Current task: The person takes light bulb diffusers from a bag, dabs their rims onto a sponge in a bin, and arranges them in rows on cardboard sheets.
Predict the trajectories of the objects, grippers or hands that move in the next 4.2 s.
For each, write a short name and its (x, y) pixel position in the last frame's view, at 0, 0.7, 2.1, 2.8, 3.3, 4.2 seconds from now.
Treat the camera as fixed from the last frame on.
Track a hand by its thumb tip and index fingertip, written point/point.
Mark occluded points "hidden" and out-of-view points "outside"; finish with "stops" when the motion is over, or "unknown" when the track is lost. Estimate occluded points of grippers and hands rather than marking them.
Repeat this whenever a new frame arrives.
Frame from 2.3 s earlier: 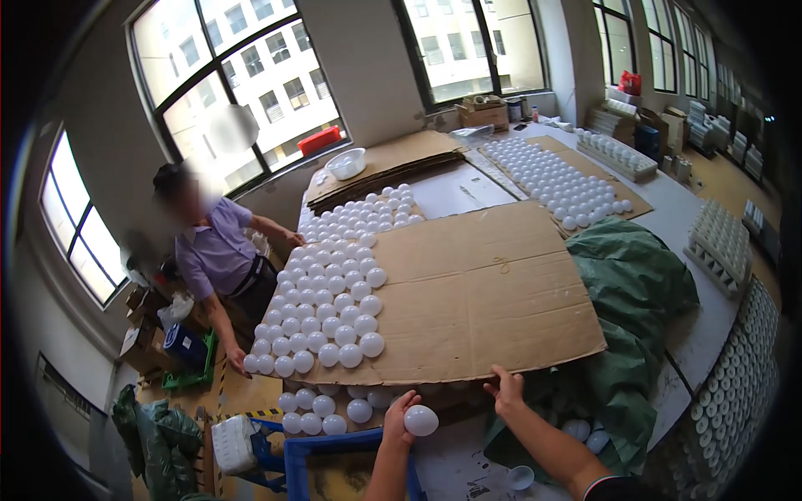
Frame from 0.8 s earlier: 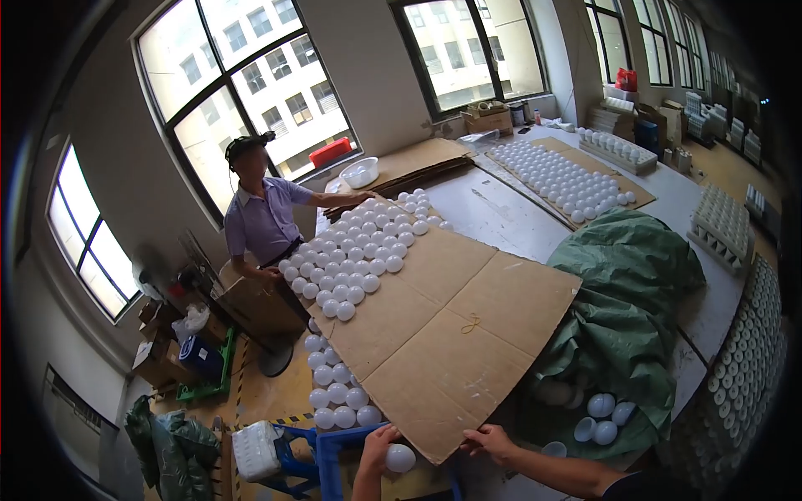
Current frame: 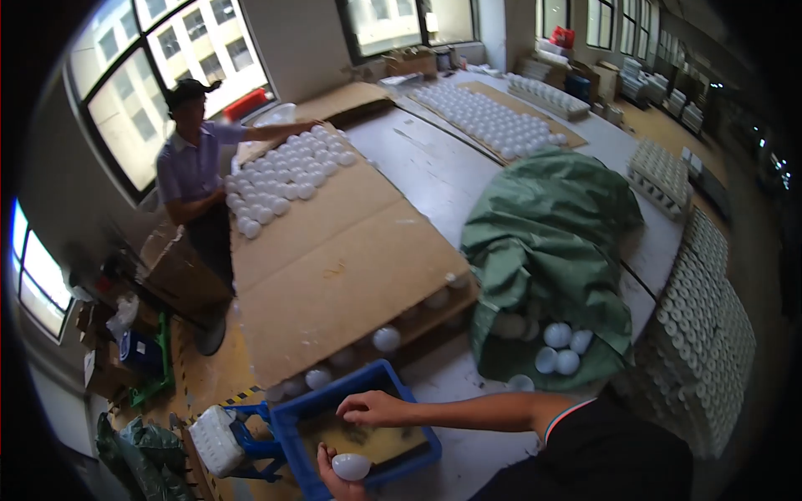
white bulb diffuser: (351, 467) (423, 462) (367, 256) stops
left hand: (323, 451)/(327, 446) (411, 479)/(405, 470) (250, 380)/(246, 378) (241, 374)/(242, 376) (289, 373)/(280, 364) (561, 350)/(555, 323)
right hand: (351, 420)/(340, 415) (434, 479)/(409, 461) (439, 265)/(442, 251) (447, 263)/(449, 261) (535, 288)/(532, 281) (578, 360)/(575, 341)

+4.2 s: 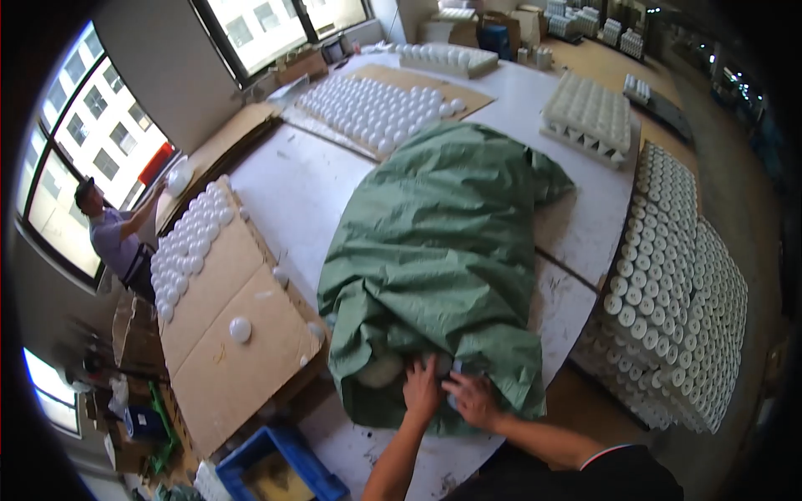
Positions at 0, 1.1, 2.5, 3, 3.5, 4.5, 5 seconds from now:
white bulb diffuser: hidden (404, 413) (227, 355) stops
white bulb diffuser: hidden hidden (306, 493) outside (285, 490) (247, 315) (247, 315)
white bulb diffuser: hidden (400, 443) outside outside outside outside outside
left hand: (444, 383)/(431, 355) (406, 461)/(397, 435) outside/(305, 487) outside outside outside/(299, 496) outside
right hand: (459, 400)/(448, 385) (404, 421)/(406, 396) outside/(272, 495) outside (285, 497)/(265, 490) outside/(278, 498) outside

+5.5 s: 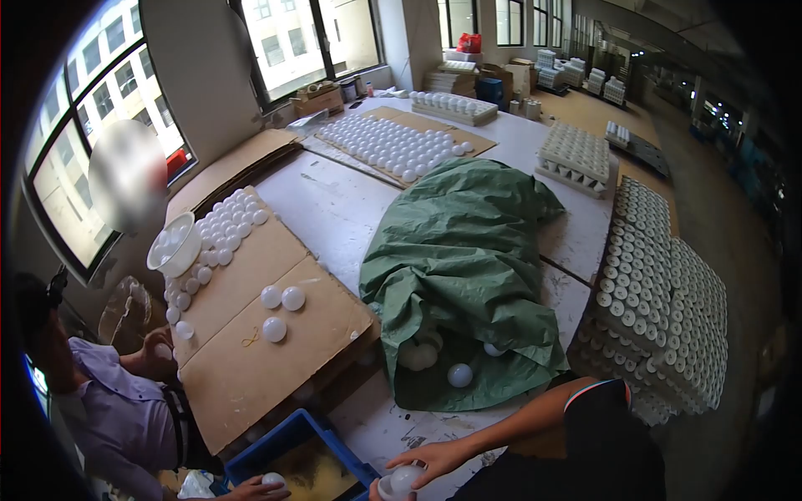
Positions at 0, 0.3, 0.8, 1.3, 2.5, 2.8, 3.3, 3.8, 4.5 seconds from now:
white bulb diffuser: (405, 480) (355, 454) (330, 481) (293, 325) stops
white bulb diffuser: hidden (393, 497) outside (353, 475) (364, 500) outside (296, 460) (312, 305) (312, 305)
white bulb diffuser: hidden hidden hidden hidden hidden hidden outside (392, 497) (343, 468)
white bulb diffuser: outside outside outside (358, 498) outside outside outside outside outside
left hand: (410, 492)/(381, 480) outside/(380, 495) outside/(359, 493) (325, 493)/(351, 471) outside outside outside/(368, 486) outside/(380, 483) outside
right hand: (416, 485)/(388, 467) (362, 472)/(333, 449) (325, 475)/(309, 476) (305, 393)/(285, 380) (365, 497)/(331, 497) outside (308, 464)/(282, 451) (319, 372)/(305, 355) (337, 486)/(316, 466)

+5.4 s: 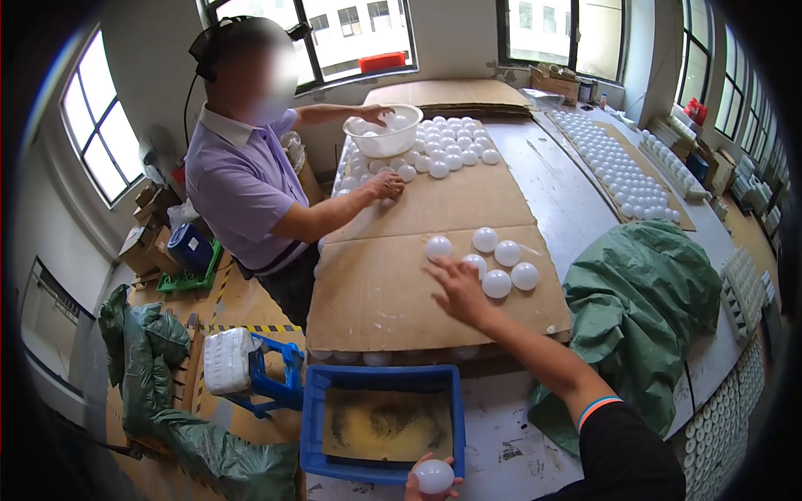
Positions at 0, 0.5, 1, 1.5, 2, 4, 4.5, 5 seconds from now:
white bulb diffuser: (434, 476) (450, 499) (410, 428) (500, 297) stops
white bulb diffuser: hidden hidden hidden hidden hidden (599, 428) (432, 459) (423, 374)
stack of white bulb diffusers: hidden hidden hidden hidden hidden (563, 427) outside outside
left hand: (409, 472)/(430, 455) (424, 491)/(443, 466) (459, 489)/(467, 479) (526, 459)/(526, 454) (620, 382)/(613, 354) (565, 429)/(561, 413) outside outside/(453, 494)
right hand: (437, 302)/(428, 278) outside/(434, 484) (426, 434)/(414, 417) (526, 350)/(532, 321) (596, 439)/(605, 419) (604, 437)/(607, 419) (446, 474)/(435, 451) (436, 394)/(422, 365)

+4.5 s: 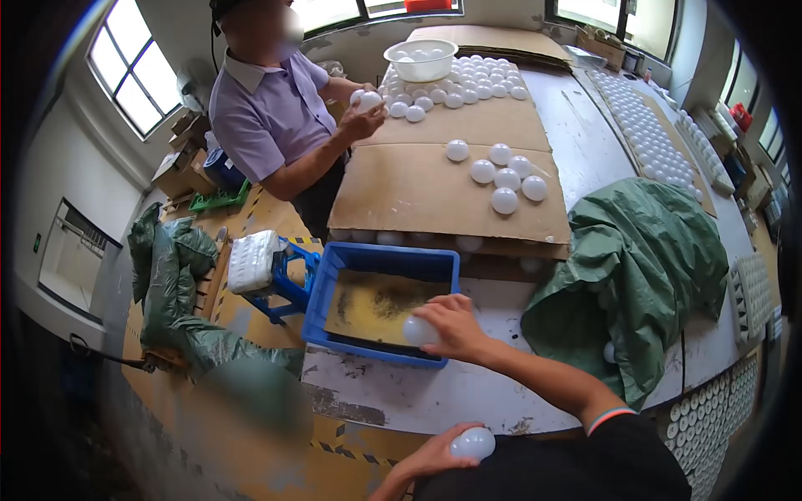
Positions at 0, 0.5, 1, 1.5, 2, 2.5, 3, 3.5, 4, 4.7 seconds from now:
white bulb diffuser: (420, 331) (425, 247) (472, 170) stops
white bulb diffuser: hidden hidden (455, 341) (404, 321) (436, 197) (428, 159) stops
white bulb diffuser: hidden hidden hidden hidden hidden (458, 410) (432, 325) (407, 267) (450, 161) (450, 161)
stack of white bulb diffusers: (472, 445) (429, 409) (459, 374) (452, 424) (445, 412) (448, 430) (446, 432) (418, 415) (425, 424) (437, 440)
left hand: (477, 459)/(481, 427) (433, 405)/(435, 382) (437, 347)/(462, 345) (450, 426)/(463, 408) (445, 422)/(443, 401) (450, 414)/(461, 397) (451, 434)/(459, 417) (418, 422)/(418, 407) unknown
right hand: (429, 345)/(422, 315) (433, 265)/(424, 234) (472, 346)/(446, 327) (412, 332)/(401, 314) (437, 213)/(433, 187) (472, 414)/(440, 394) (434, 339)/(431, 309) (416, 279)/(402, 252) unknown

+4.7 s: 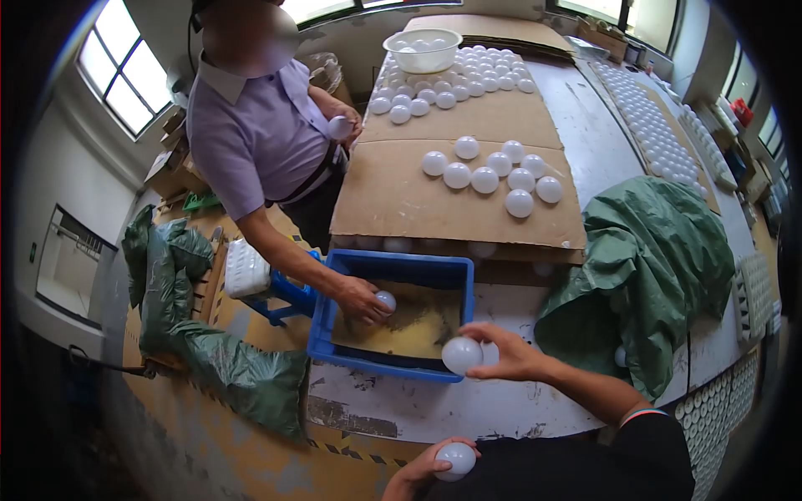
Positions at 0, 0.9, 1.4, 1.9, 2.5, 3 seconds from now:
white bulb diffuser: (461, 356) (468, 183) stops
white bulb diffuser: hidden hidden (478, 434) (417, 335) (553, 227) (533, 197)
stack of white bulb diffusers: (455, 461) (461, 460) (465, 459) (456, 464) (443, 424) hidden
left hand: (450, 460)/(473, 444) (451, 443)/(461, 424) (469, 414)/(484, 398) (446, 437)/(463, 430) (432, 423)/(442, 423) (443, 395)/(459, 387)
right hand: (471, 378)/(461, 336) (476, 198)/(470, 172) (494, 438)/(464, 413) (430, 357)/(416, 324) (548, 238)/(554, 208) (525, 265)/(523, 246)

